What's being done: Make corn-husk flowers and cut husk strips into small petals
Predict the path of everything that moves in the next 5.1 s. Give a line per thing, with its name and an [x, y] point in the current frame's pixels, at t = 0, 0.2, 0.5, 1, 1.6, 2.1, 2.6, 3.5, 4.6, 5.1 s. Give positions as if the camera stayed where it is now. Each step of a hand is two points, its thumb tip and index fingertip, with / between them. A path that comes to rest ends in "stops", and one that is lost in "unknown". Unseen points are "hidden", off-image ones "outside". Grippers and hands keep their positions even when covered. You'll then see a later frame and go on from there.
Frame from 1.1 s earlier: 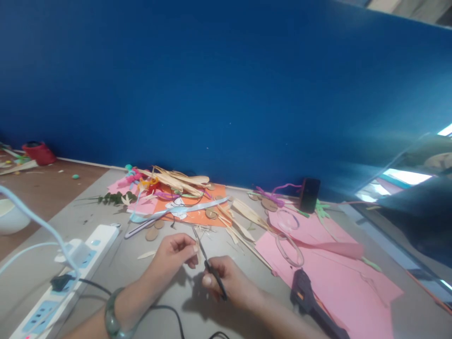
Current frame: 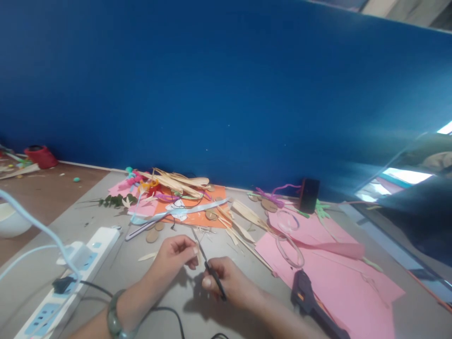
black-handled scissors: [208, 265] [208, 265] [209, 265] [215, 255] [224, 247] [223, 253] [211, 261] [210, 266] [221, 254] [208, 262]
small corn-husk petal piece: [196, 250] [196, 250] [197, 250] [203, 255] [207, 255] [204, 255] [200, 253] [197, 255] [206, 261] [197, 245]
left hand: [199, 247]/[197, 253] [199, 248]/[197, 253] [199, 249]/[196, 254] [202, 247]/[200, 253] [206, 255]/[204, 257] [203, 250]/[199, 255] [199, 244]/[197, 256] [197, 246]/[194, 257] [207, 257]/[201, 266] [197, 242]/[194, 249]
right hand: [202, 280]/[209, 286] [201, 280]/[211, 286] [200, 279]/[213, 286] [203, 267]/[209, 274] [213, 254]/[220, 269] [207, 261]/[211, 267] [203, 276]/[211, 283] [201, 285]/[218, 292] [206, 260]/[211, 269] [203, 279]/[205, 279]

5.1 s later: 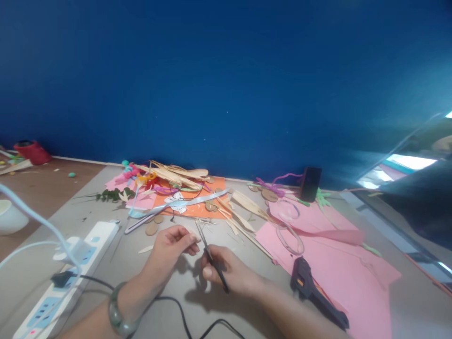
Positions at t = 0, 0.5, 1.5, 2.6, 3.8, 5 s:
black-handled scissors: [208, 253] [208, 255] [209, 255] [223, 240] [215, 249] [210, 256]
small corn-husk petal piece: [196, 237] [195, 238] [195, 238] [207, 249] [194, 237] [193, 240]
left hand: [196, 234]/[194, 240] [195, 233]/[190, 240] [195, 231]/[190, 239] [208, 251]/[209, 259] [199, 236]/[197, 242] [196, 238]/[191, 243]
right hand: [203, 271]/[205, 270] [198, 272]/[208, 275] [200, 277]/[215, 277] [213, 248]/[220, 264] [204, 263]/[208, 260] [201, 280]/[213, 278]

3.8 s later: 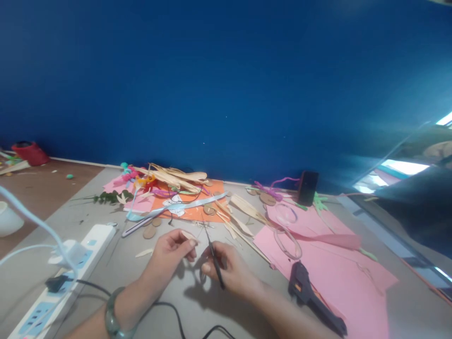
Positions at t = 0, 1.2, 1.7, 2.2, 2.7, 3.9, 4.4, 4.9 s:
black-handled scissors: [213, 252] [207, 260] [207, 258] [206, 260] [207, 258] hidden [207, 259] [207, 259]
right hand: [201, 267]/[205, 264] [198, 284]/[210, 283] [198, 277]/[210, 280] [198, 285]/[208, 283] [199, 276]/[212, 280] unknown

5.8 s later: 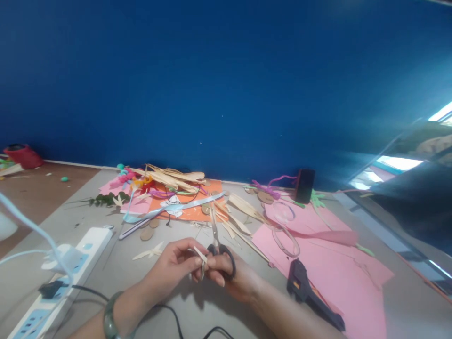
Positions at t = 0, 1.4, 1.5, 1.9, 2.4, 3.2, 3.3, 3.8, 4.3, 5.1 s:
black-handled scissors: [216, 244] [205, 257] [205, 257] [207, 255] [207, 252] [211, 252] [210, 250] [210, 245] [221, 233] [227, 247]
small corn-husk petal piece: [201, 254] [193, 245] [194, 245] [193, 243] [193, 244] [191, 241] [192, 242] [151, 249] [149, 254] [149, 254]
small corn-husk strip: hidden hidden hidden hidden hidden hidden hidden [201, 274] [197, 269] [207, 261]
left hand: [204, 258]/[206, 254] [193, 238]/[190, 246] [192, 237]/[190, 245] [192, 236]/[190, 242] [192, 240]/[190, 244] [193, 239]/[191, 246] [192, 237]/[190, 245] [151, 244]/[145, 254] [190, 261]/[188, 259] [209, 264]/[203, 266]
right hand: [206, 262]/[216, 279] [198, 281]/[205, 280] [198, 280]/[206, 279] [198, 276]/[208, 276] [204, 273]/[222, 269] [209, 266]/[229, 268] [208, 262]/[227, 266] [212, 256]/[214, 256] [219, 246]/[217, 242] [210, 257]/[214, 249]

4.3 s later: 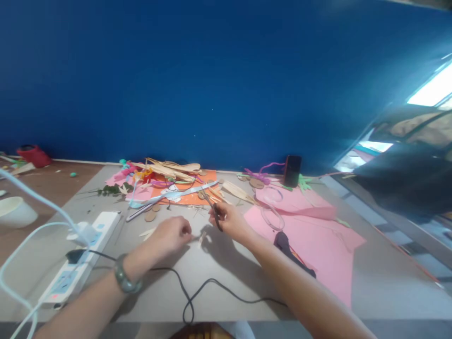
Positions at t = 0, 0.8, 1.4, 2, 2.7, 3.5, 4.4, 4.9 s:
black-handled scissors: [214, 209] [219, 218] [216, 218] [217, 217] [209, 224] [200, 231] [206, 227] [201, 230]
small corn-husk strip: [195, 238] [202, 230] [202, 232] [201, 234] [194, 224] stops
left hand: [189, 233]/[188, 233] [204, 232]/[200, 235] [204, 237]/[200, 239] [206, 238]/[202, 240] [193, 216]/[191, 220] [192, 214]/[191, 219] [194, 215]/[191, 221] [195, 217]/[193, 223]
right hand: [213, 219]/[211, 216] [204, 226]/[209, 222] [201, 228]/[208, 225] [202, 223]/[208, 222] unknown

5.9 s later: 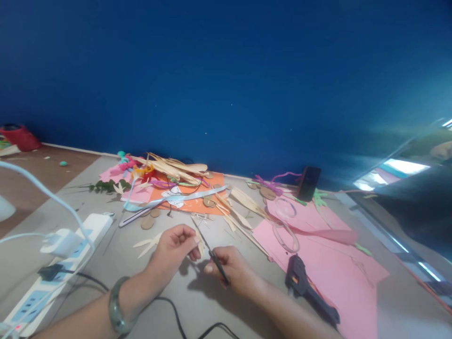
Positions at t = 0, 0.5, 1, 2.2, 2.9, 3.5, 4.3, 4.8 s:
black-handled scissors: [211, 252] [209, 255] [210, 254] [228, 242] [218, 249] [210, 255] stops
small corn-husk strip: [201, 246] [201, 247] [201, 247] [210, 264] [202, 248] stops
left hand: [200, 236]/[196, 241] [201, 235]/[196, 242] [200, 235]/[195, 241] [213, 255]/[215, 265] [202, 240]/[198, 243] stops
right hand: [201, 268]/[218, 274] [202, 273]/[211, 277] [202, 271]/[217, 277] [213, 254]/[216, 259] unknown

